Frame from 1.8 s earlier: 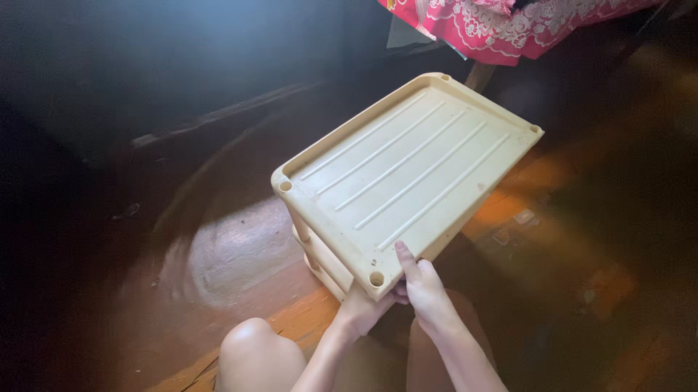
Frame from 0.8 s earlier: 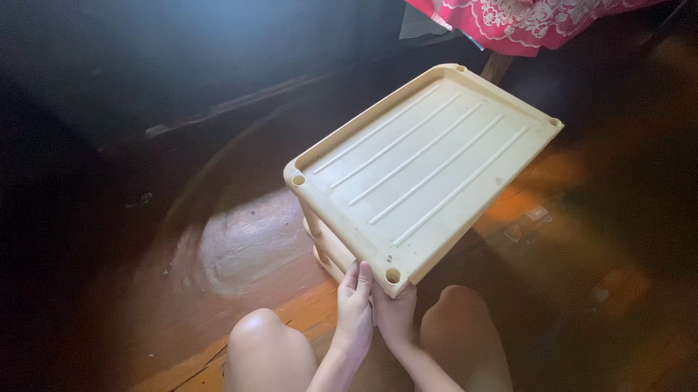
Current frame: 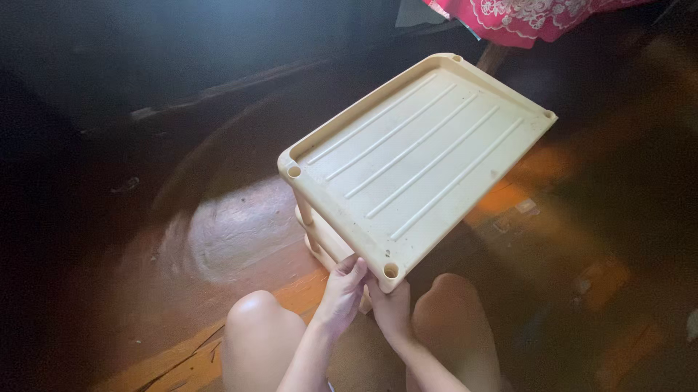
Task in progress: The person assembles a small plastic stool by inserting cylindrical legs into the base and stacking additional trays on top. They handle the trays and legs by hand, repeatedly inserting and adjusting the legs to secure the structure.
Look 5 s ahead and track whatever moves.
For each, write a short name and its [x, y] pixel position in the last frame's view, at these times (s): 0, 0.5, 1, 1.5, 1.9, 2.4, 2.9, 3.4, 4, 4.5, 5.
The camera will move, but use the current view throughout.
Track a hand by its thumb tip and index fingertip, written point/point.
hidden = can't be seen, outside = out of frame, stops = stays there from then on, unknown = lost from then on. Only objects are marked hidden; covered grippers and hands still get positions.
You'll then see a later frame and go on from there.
cream plastic tiered tray rack: [411, 162] [409, 159] [416, 160] [400, 160] [394, 147] [401, 158] [404, 156] [396, 159] [401, 159] [400, 162] [401, 166]
cream cylindrical plastic leg: hidden hidden hidden hidden hidden hidden hidden hidden hidden [387, 296] [403, 300]
left hand: [362, 259]/[375, 251] [359, 253]/[371, 246] [366, 256]/[378, 247] [368, 256]/[378, 248] [363, 244]/[374, 237] [366, 256]/[374, 243] [370, 256]/[379, 248] [376, 256]/[387, 249] [367, 259]/[377, 251] [366, 264]/[376, 256] [382, 316]/[377, 320]
right hand: [370, 276]/[371, 268] [368, 286]/[368, 286] [374, 270]/[373, 263] [376, 265]/[377, 258] [372, 261]/[371, 255] [374, 269]/[374, 259] [380, 267]/[380, 260] [381, 282]/[385, 277] [374, 273]/[374, 266] [370, 279]/[371, 287] [433, 260]/[429, 266]

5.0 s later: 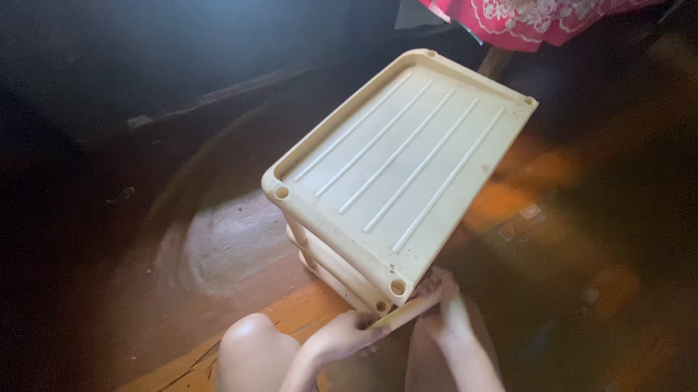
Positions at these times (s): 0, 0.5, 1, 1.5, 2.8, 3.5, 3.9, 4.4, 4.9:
cream cylindrical plastic leg: [407, 313] [424, 317] [529, 313] [548, 292] hidden hidden outside outside outside
left hand: [385, 330]/[380, 333] [389, 351]/[384, 358] [514, 304]/[492, 342] unknown
right hand: [439, 269]/[434, 276] [451, 263]/[447, 278] outside/[680, 266] unknown

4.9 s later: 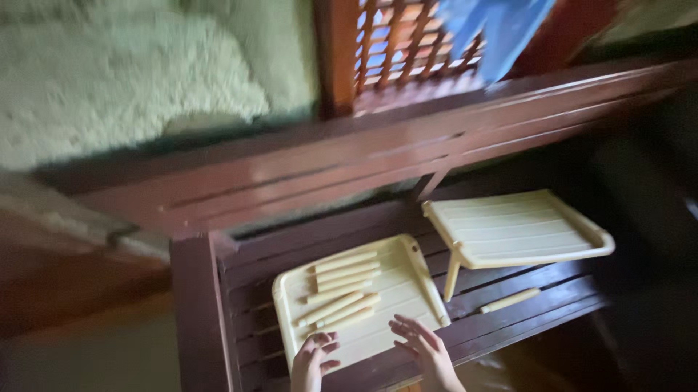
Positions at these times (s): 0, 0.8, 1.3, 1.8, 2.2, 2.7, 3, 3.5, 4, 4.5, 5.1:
left hand: [322, 343]/[329, 339] outside outside outside outside outside outside outside outside outside outside
right hand: [411, 331]/[398, 316] outside outside unknown

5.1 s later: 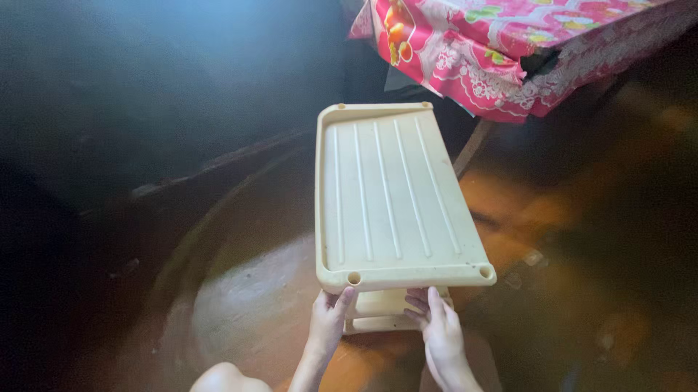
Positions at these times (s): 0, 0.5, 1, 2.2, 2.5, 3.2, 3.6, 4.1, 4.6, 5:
cream plastic tiered tray rack: [393, 194] [379, 199] [381, 201] [371, 202] [370, 207] [370, 204] [370, 203] [375, 207] [372, 199] [372, 197]
left hand: [350, 290]/[349, 279] [357, 305]/[355, 292] [371, 317]/[369, 298] [367, 305]/[374, 292] [370, 320]/[375, 305] [373, 315]/[376, 306] [379, 313]/[380, 302] [380, 311]/[380, 302] [380, 314]/[381, 307] [377, 315]/[377, 310]
right hand: [436, 295]/[418, 291] [439, 283]/[422, 287] [385, 317]/[376, 307] [384, 292]/[368, 294] [393, 304]/[376, 305] [392, 300]/[381, 302] [393, 298]/[381, 303] [392, 298]/[379, 302] [416, 301]/[392, 307] [371, 323]/[368, 335]

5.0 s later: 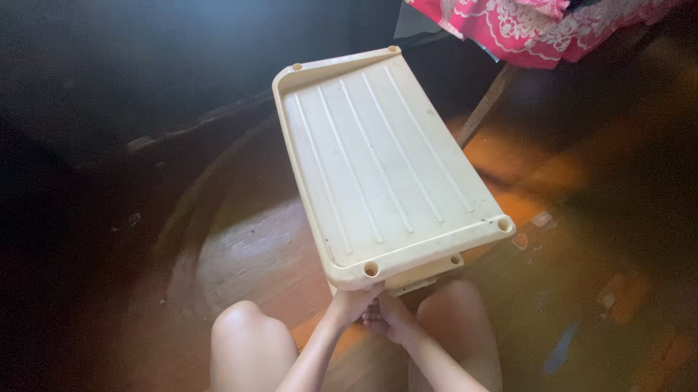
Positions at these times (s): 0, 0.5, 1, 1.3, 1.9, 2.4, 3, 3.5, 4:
cream plastic tiered tray rack: [381, 162] [381, 155] [380, 156] [373, 164] [370, 168] [369, 167] [371, 165] [370, 172] [365, 167]
left hand: [381, 281]/[381, 276] [379, 272]/[380, 265] [379, 276]/[379, 279] [366, 283]/[368, 277] [370, 274]/[364, 262] [371, 279]/[369, 266] [371, 267]/[369, 257] [380, 283]/[380, 270] [375, 268]/[372, 261]
right hand: [374, 288]/[371, 300] [369, 283]/[364, 291] [379, 280]/[370, 286] [372, 297]/[370, 301] [393, 259]/[383, 269] [392, 257]/[384, 268] [393, 251]/[385, 265] [400, 253]/[397, 266] [397, 252]/[392, 262]

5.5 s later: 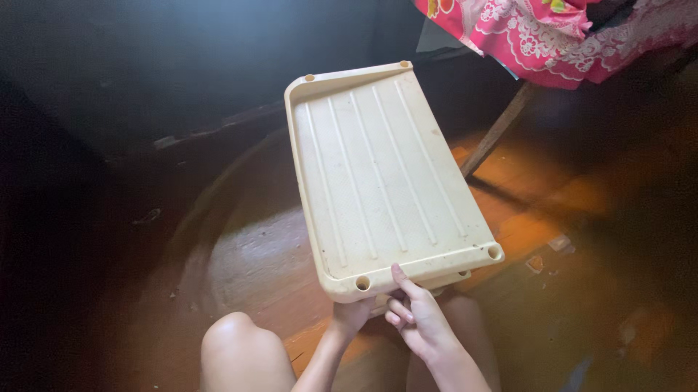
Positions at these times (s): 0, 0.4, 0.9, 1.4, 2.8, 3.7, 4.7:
cream cylindrical plastic leg: hidden hidden hidden hidden [383, 293] [297, 186] hidden
left hand: [375, 285]/[374, 275] [384, 284]/[377, 271] [378, 278]/[378, 275] [378, 281]/[376, 276] [329, 248]/[337, 258] [168, 216]/[214, 236] unknown
right hand: [398, 268]/[393, 279] [404, 266]/[401, 275] [398, 261]/[397, 272] [406, 261]/[402, 267] [419, 292]/[401, 299] [403, 114]/[383, 137] unknown

